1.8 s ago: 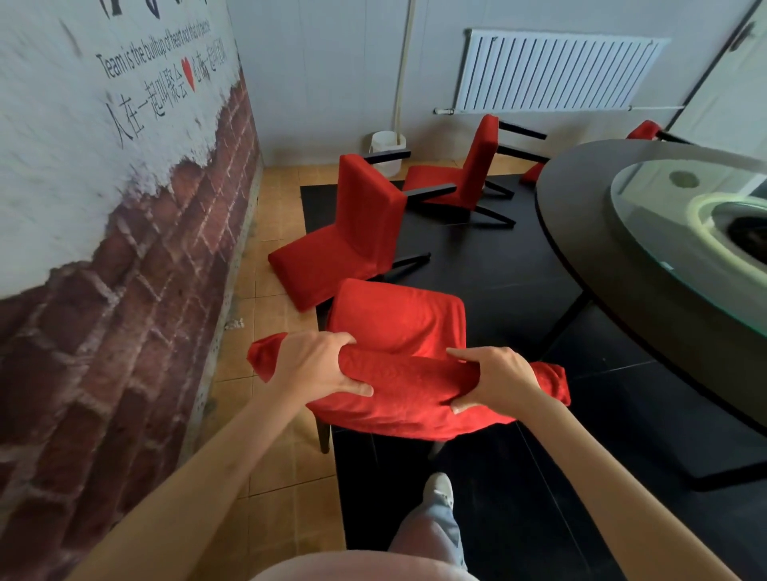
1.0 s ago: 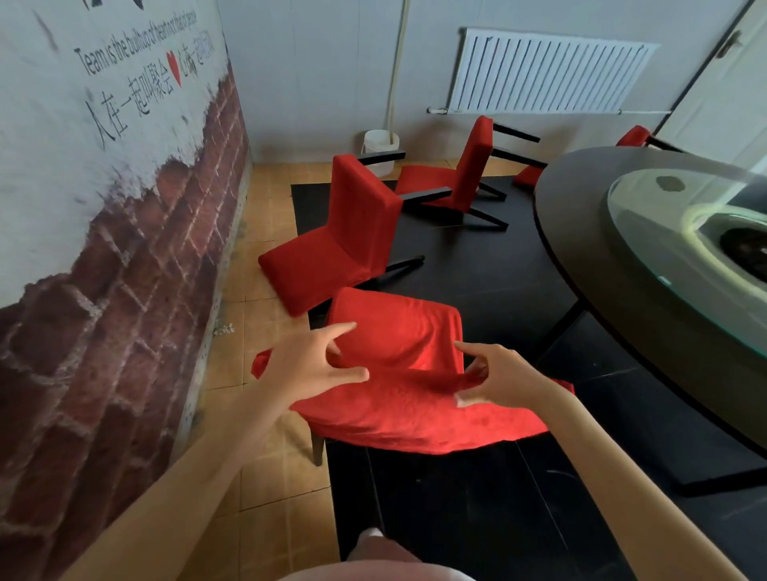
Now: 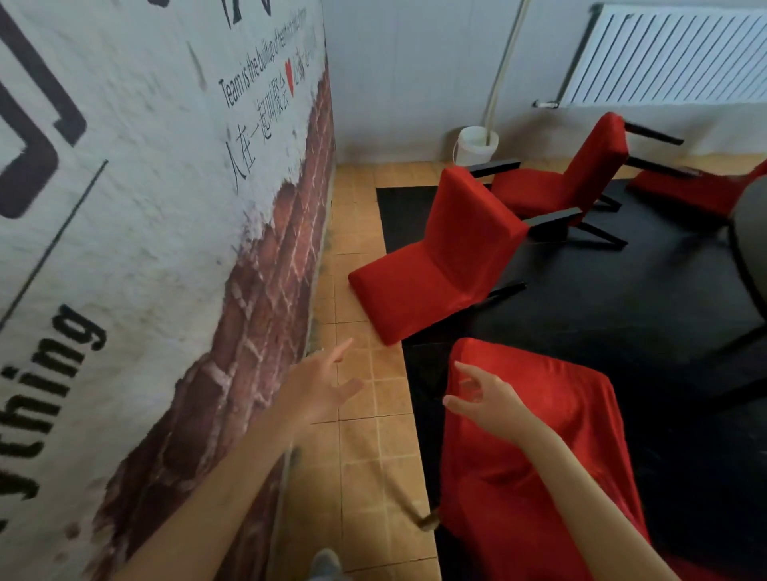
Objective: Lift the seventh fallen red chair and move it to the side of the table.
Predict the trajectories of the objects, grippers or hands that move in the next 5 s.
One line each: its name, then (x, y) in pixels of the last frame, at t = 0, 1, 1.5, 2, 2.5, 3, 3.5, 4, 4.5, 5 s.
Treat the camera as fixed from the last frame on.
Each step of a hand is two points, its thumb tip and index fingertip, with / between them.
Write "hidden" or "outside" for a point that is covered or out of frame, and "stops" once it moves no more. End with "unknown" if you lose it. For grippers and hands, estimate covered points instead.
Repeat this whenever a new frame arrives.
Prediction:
red chair with black legs: (446, 264) (446, 264) (446, 264) (446, 264) (446, 264) (446, 264) (446, 264) (436, 277) stops
left hand: (368, 378)/(349, 330) (388, 227)/(376, 205) (385, 210)/(372, 197) (410, 245)/(391, 232) (426, 306)/(408, 298) (424, 320)/(403, 318) (420, 314)/(400, 323) (417, 313)/(400, 338) stops
right hand: (441, 399)/(454, 360) (436, 244)/(457, 233) (433, 216)/(454, 211) (447, 246)/(459, 237) (448, 297)/(459, 285) (437, 308)/(458, 298) (434, 305)/(460, 299) stops

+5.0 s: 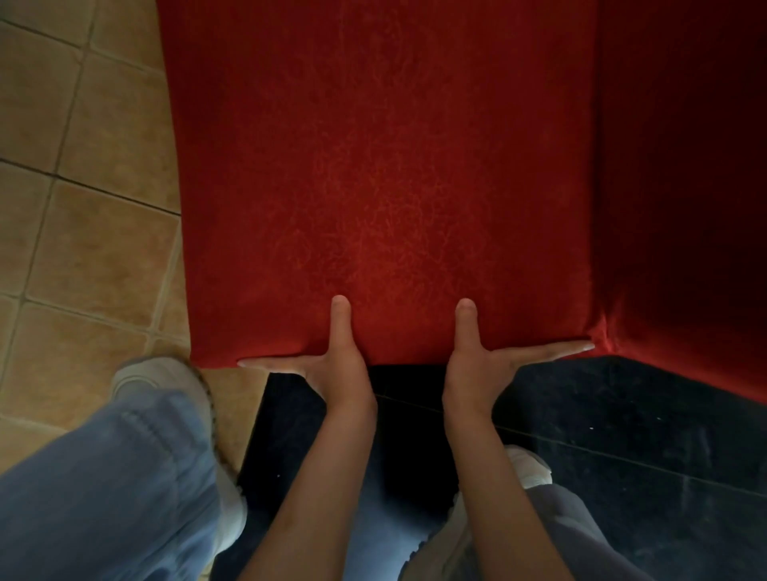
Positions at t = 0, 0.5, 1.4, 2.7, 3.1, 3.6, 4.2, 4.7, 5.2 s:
red chair with black legs: (539, 180) (546, 150) outside outside outside outside hidden hidden hidden
left hand: (345, 298)/(273, 345) (330, 265)/(256, 314) outside unknown
right hand: (460, 300)/(586, 339) (454, 272)/(589, 315) outside unknown

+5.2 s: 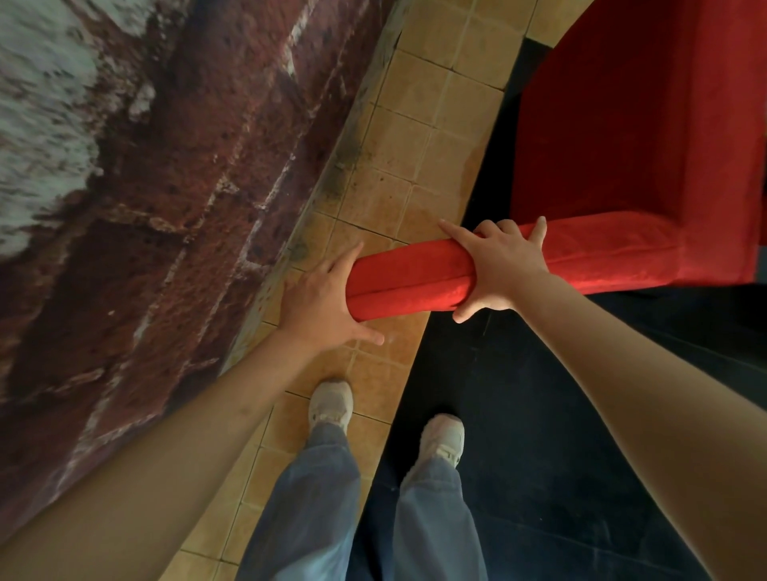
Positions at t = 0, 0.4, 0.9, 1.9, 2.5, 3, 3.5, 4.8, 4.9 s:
red chair with black legs: (599, 206) (595, 209) (586, 211) (567, 270) (633, 440) outside outside hidden hidden
left hand: (393, 343)/(358, 240) (385, 345)/(359, 244) (378, 340)/(363, 250) (341, 381)/(339, 301) (253, 567)/(267, 418) outside outside unknown
right hand: (447, 321)/(438, 219) (443, 319)/(441, 220) (440, 316)/(443, 224) (411, 364)/(438, 293) (380, 528)/(428, 407) outside/(549, 574) outside outside outside

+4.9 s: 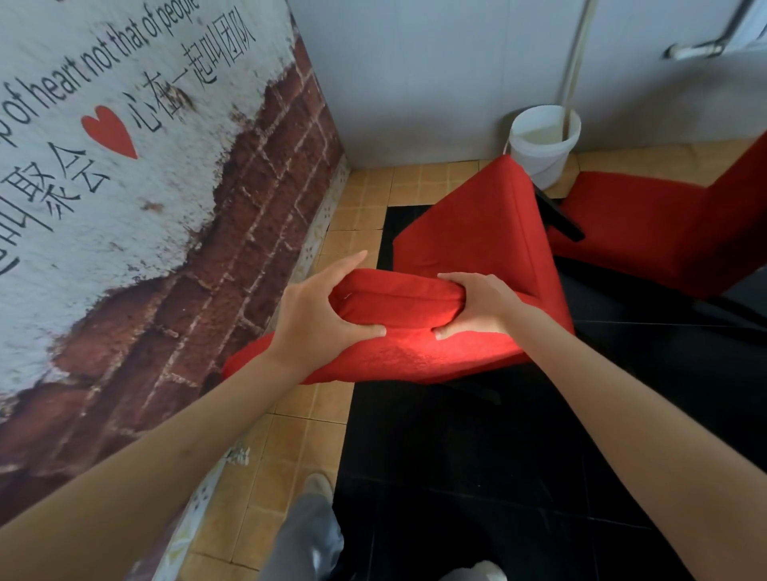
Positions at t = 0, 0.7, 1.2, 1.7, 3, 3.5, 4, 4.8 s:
red chair with black legs: (446, 290) (460, 292) (478, 294) (492, 293) (504, 292) (506, 291) (512, 295) (565, 330)
left hand: (387, 332)/(364, 251) (476, 322)/(455, 233) (491, 355)/(459, 236) (501, 374)/(480, 259) (498, 356)/(478, 282) (496, 357)/(484, 278) (469, 353)/(461, 279) (498, 389)/(517, 309)
right hand: (430, 338)/(438, 273) (492, 337)/(495, 262) (552, 344)/(567, 235) (615, 325)/(629, 195) (619, 315)/(643, 217) (620, 316)/(656, 219) (584, 321)/(624, 230) (637, 432)/(744, 350)

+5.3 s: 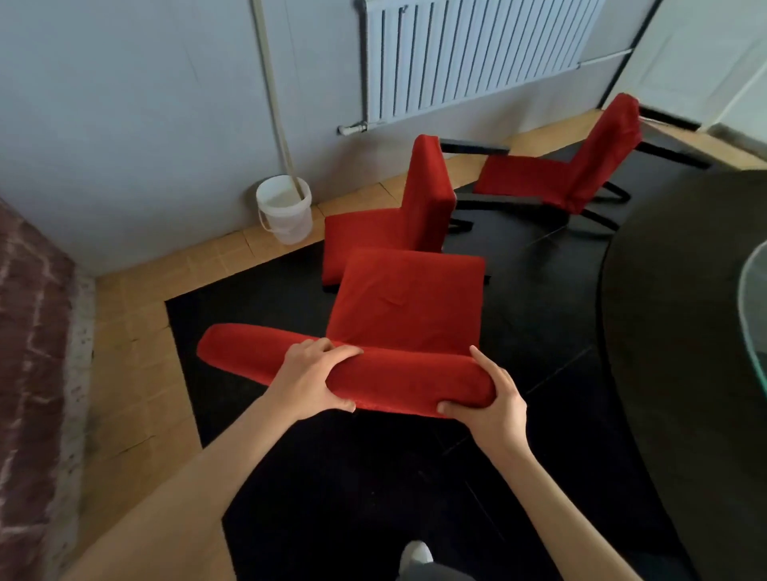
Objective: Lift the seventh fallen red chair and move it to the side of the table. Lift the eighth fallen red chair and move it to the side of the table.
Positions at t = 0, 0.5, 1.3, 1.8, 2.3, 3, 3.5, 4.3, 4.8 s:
red chair with black legs: (395, 347) (431, 375) (440, 388) (442, 404) (442, 404) (442, 404) (442, 404) (442, 404) hidden
left hand: (356, 406)/(358, 344) (358, 436)/(384, 380) (366, 462)/(399, 407) (401, 429)/(421, 368) (363, 305)/(365, 257) (234, 203)/(244, 171) (282, 172)/(288, 152) (312, 185)/(312, 175) (346, 237)/(334, 231)
right hand: (434, 408)/(470, 345) (433, 483)/(488, 433) (435, 531)/(492, 484) (470, 484)/(509, 442) (434, 339)/(462, 304) (301, 227)/(333, 211) (331, 196)/(357, 186) (354, 188)/(373, 188) (373, 228)/(384, 228)

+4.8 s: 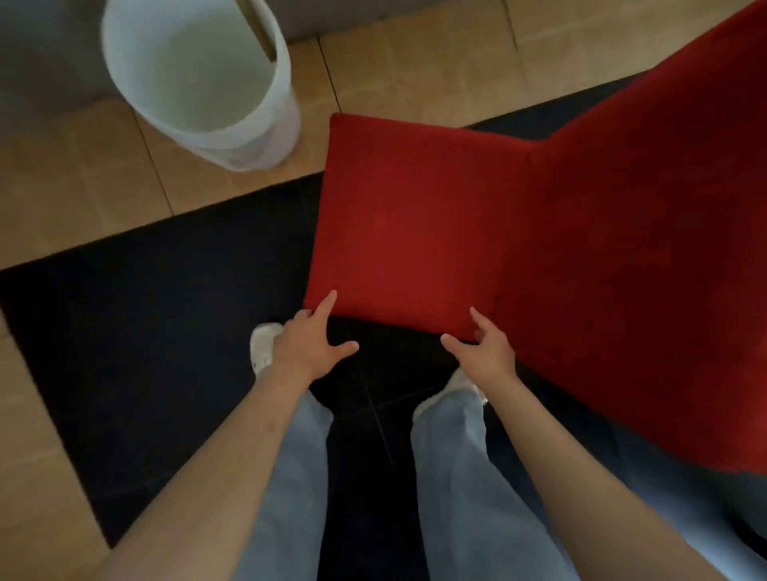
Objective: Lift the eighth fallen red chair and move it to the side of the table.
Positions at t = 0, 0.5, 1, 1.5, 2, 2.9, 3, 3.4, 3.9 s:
red chair with black legs: (521, 246) (521, 246) (521, 246) (463, 246) (476, 254) (527, 201) (536, 189) (573, 145) (605, 92)
left hand: (358, 341)/(332, 285) (379, 315)/(337, 295) (372, 290)/(322, 311) (374, 285)/(319, 304) (371, 287)/(331, 300) (383, 236)/(310, 276) (387, 226)/(310, 266) (400, 177)/(322, 219) (413, 136)/(307, 174)
right hand: (441, 335)/(471, 309) (431, 315)/(479, 318) (432, 302)/(486, 332) unknown

